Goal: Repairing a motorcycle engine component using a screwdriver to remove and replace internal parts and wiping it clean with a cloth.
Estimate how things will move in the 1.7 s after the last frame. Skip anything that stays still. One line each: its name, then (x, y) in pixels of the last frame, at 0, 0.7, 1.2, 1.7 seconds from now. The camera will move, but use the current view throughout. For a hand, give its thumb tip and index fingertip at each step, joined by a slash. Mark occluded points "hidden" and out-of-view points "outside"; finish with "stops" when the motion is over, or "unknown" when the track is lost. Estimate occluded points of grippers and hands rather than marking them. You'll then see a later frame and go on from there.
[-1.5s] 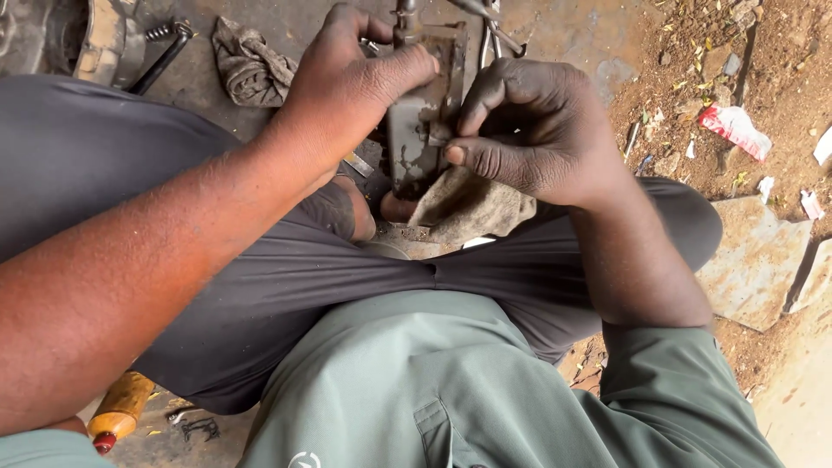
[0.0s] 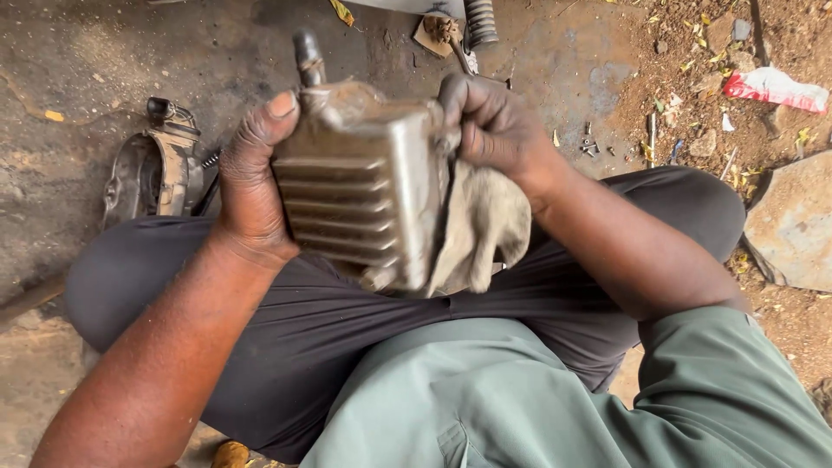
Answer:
finned metal engine cover: (361, 189) (353, 145) (358, 148) (359, 162)
dirty beige cloth: (481, 224) (466, 191) (476, 203) (455, 181)
small metal scraper blade: hidden (426, 114) (429, 131) hidden
left hand: (277, 102)/(333, 113) (301, 115)/(272, 81) (300, 145)/(262, 97) (284, 123)/(290, 103)
right hand: (463, 137)/(458, 125) (435, 144)/(461, 129) (437, 154)/(447, 135) (426, 140)/(432, 105)

